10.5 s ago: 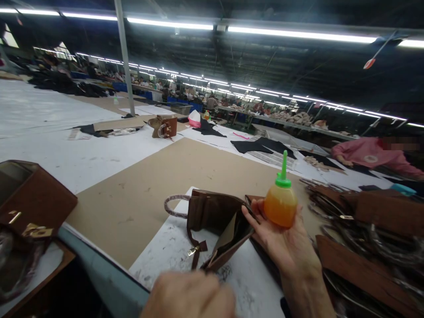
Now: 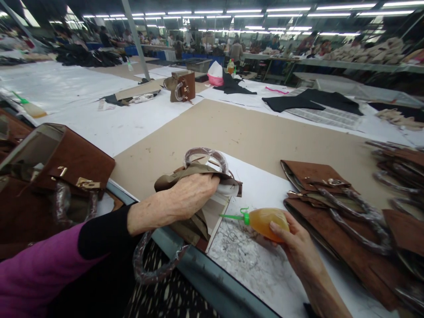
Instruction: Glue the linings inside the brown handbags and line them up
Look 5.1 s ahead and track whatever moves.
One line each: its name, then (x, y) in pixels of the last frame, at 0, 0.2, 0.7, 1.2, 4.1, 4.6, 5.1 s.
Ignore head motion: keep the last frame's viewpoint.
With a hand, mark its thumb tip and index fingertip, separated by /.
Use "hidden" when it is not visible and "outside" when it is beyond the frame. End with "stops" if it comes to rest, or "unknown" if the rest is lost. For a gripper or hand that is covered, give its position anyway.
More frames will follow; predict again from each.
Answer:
glue bottle with green nozzle: (268, 223) (266, 229) (267, 250) (270, 255) hidden hidden hidden
brown handbag with wrapped handles: (197, 205) (197, 205) (196, 203) (197, 204) hidden (224, 180) (241, 194)
right hand: (269, 221)/(267, 215) (269, 228)/(265, 220) (271, 251)/(264, 236) (276, 253)/(266, 241) unknown

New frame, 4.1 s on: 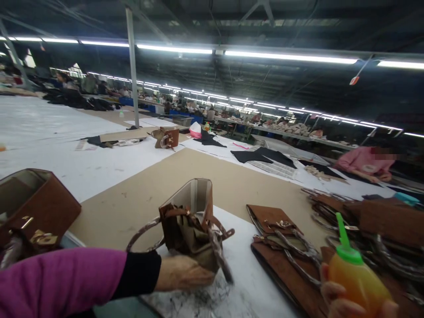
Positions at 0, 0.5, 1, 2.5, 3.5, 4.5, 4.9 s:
glue bottle with green nozzle: hidden hidden hidden (264, 210) (264, 211) (271, 223) (268, 217)
brown handbag with wrapped handles: hidden (198, 223) (211, 235) (222, 244) (221, 247) (180, 247) (181, 246)

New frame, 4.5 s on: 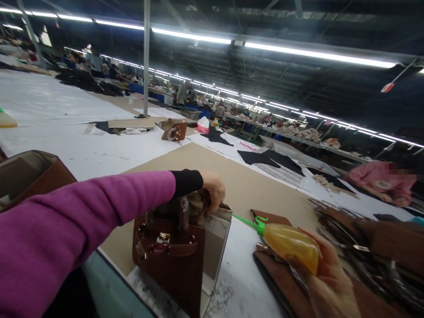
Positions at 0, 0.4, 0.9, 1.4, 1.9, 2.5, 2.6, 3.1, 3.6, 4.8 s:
glue bottle with green nozzle: (290, 245) (285, 236) (285, 236) (279, 254) (271, 282) (264, 305) (264, 298) (252, 254) (246, 240) (245, 255)
brown handbag with wrapped handles: (182, 252) (182, 249) (184, 248) (184, 249) (183, 252) (183, 252) (186, 241) (186, 235) (187, 238) (185, 242)
left hand: (207, 214)/(217, 207) (217, 209)/(222, 200) (208, 216)/(214, 210) (209, 217)/(211, 212) (210, 218)/(211, 214) (210, 216)/(212, 215) (210, 214)/(211, 212) (205, 214)/(205, 216) (199, 218)/(200, 220) (191, 237)/(197, 224)
right hand: (287, 247)/(299, 230) (278, 240)/(293, 224) (279, 240)/(292, 224) (281, 259)/(285, 237) (273, 294)/(276, 263) (266, 315)/(267, 284) (268, 305)/(268, 278) (253, 256)/(259, 246) (244, 241)/(251, 232) (247, 256)/(248, 246)

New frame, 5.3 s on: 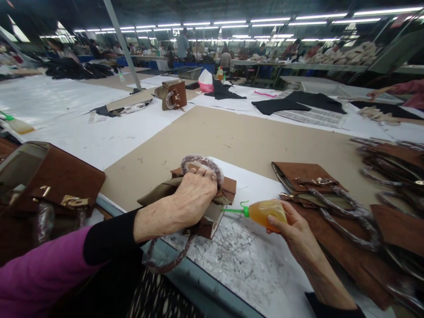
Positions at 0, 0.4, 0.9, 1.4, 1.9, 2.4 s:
glue bottle with green nozzle: (266, 214) (265, 216) (265, 220) (265, 236) (267, 240) (268, 251)
right hand: (267, 215)/(268, 204) (266, 217)/(267, 206) (267, 220)/(266, 210) (268, 237)/(265, 225) (271, 236)/(265, 228) (270, 247)/(265, 238)

